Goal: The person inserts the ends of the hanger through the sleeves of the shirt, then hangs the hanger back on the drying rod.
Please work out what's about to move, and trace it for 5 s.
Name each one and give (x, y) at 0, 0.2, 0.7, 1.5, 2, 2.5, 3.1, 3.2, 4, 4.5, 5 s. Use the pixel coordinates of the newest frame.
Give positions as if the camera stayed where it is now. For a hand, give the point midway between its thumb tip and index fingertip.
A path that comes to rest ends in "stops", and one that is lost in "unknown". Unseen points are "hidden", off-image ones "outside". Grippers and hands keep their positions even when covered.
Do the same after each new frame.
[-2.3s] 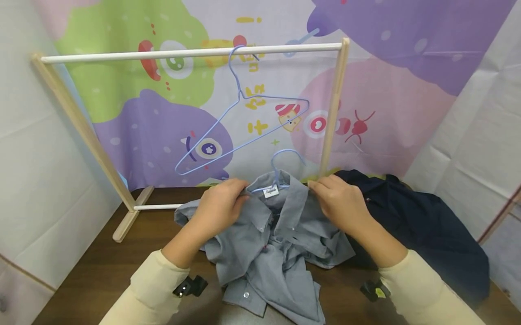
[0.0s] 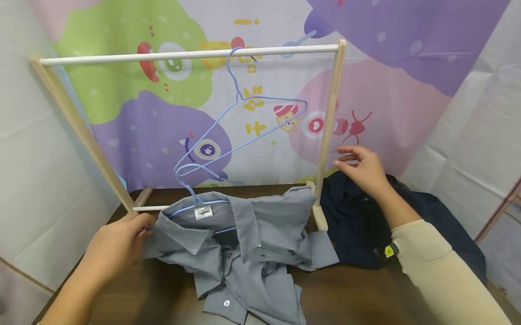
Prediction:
gray collared shirt: (244, 255) (235, 255) (215, 255) (191, 249) (184, 238) (168, 222) (152, 194) (148, 189) (157, 195) (158, 200) (157, 200)
light blue wire hanger: (200, 206) (189, 207) (165, 206) (140, 197) (131, 179) (116, 148) (105, 99) (102, 90) (122, 98) (134, 108) (134, 108)
left hand: (156, 226) (146, 228) (121, 230) (100, 233) (95, 219) (76, 191) (56, 141) (53, 133) (73, 139) (87, 146) (86, 142)
right hand: (330, 157) (326, 151) (318, 141) stops

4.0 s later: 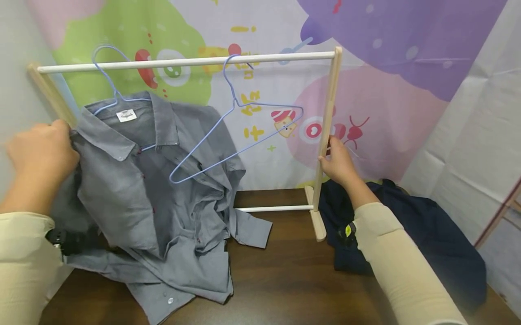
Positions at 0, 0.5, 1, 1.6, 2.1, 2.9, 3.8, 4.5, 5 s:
light blue wire hanger: (121, 104) (132, 114) stops
navy blue shirt: (410, 227) (410, 227) (410, 227) (410, 227) (410, 227) (410, 227) (410, 227) (410, 227) (379, 232)
left hand: (71, 145) (85, 151) (85, 148) (138, 163) (181, 189) (240, 209) (291, 225) (326, 232) (347, 239)
right hand: (316, 150) (316, 149) (316, 149) (323, 158) (329, 180) (347, 205) (382, 216) (396, 212) (384, 213)

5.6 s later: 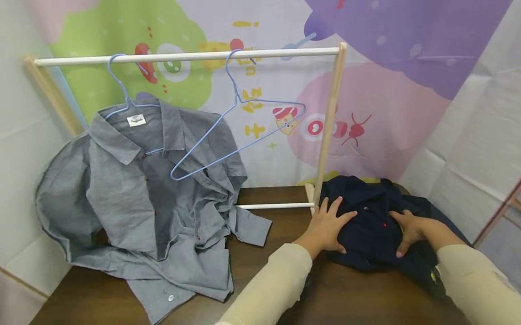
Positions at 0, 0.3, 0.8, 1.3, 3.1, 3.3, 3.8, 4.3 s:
navy blue shirt: (379, 227) (381, 233) (378, 246) (379, 250) (344, 240) (334, 241) (311, 243) (295, 247)
left hand: (345, 228) (345, 239) (343, 248) (344, 242) (317, 235) (310, 236) (290, 240) (270, 248)
right hand: (385, 229) (385, 237) (380, 248) (383, 245) unknown

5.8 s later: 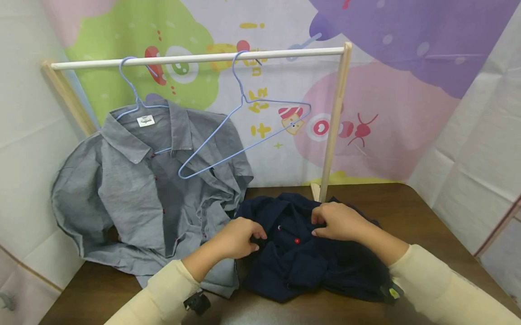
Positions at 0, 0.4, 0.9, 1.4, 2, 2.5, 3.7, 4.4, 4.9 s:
left hand: (261, 239) (266, 220) (259, 209) (260, 197) (260, 210) (241, 200) (230, 207) (235, 200) (229, 187)
right hand: (309, 227) (298, 233) (309, 231) (332, 195) (350, 222) (369, 239) (350, 191) (346, 195) (350, 195)

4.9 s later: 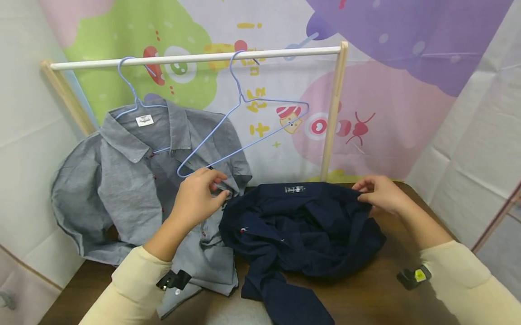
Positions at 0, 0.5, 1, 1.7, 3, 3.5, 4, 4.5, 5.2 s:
navy blue shirt: (299, 239) (299, 239) (299, 239) (299, 240) (300, 241) (299, 238) (301, 237) (309, 235) (317, 231)
light blue wire hanger: (245, 120) (245, 120) (245, 120) (247, 121) (246, 163) (272, 202) (288, 209) (301, 196) (305, 192)
left hand: (227, 185) (217, 162) (209, 137) (208, 141) (200, 173) (220, 203) (242, 220) (263, 215) (266, 209)
right hand: (348, 194) (352, 195) (351, 196) (350, 200) (355, 201) (364, 190) (356, 187) (323, 200) (317, 210)

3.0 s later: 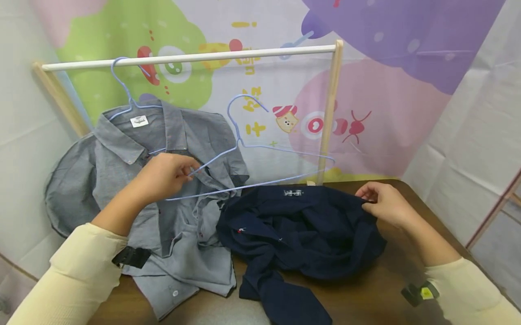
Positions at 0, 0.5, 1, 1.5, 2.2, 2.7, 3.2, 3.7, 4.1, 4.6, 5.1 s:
navy blue shirt: (297, 240) (297, 238) (298, 237) (306, 234) (313, 230) (315, 235) stops
light blue wire hanger: (242, 162) (269, 202) (285, 209) (298, 195) (302, 191) (306, 191) (303, 190) (304, 192) (307, 192) (311, 191) (319, 187)
left hand: (196, 173) (216, 203) (239, 220) (260, 215) (263, 209) (260, 208) (253, 204) (256, 206) (252, 202) (242, 202) (229, 205)
right hand: (352, 200) (360, 189) (352, 186) (320, 199) (314, 209) (318, 180) (326, 180) (330, 178) (333, 179) (335, 179) (341, 179)

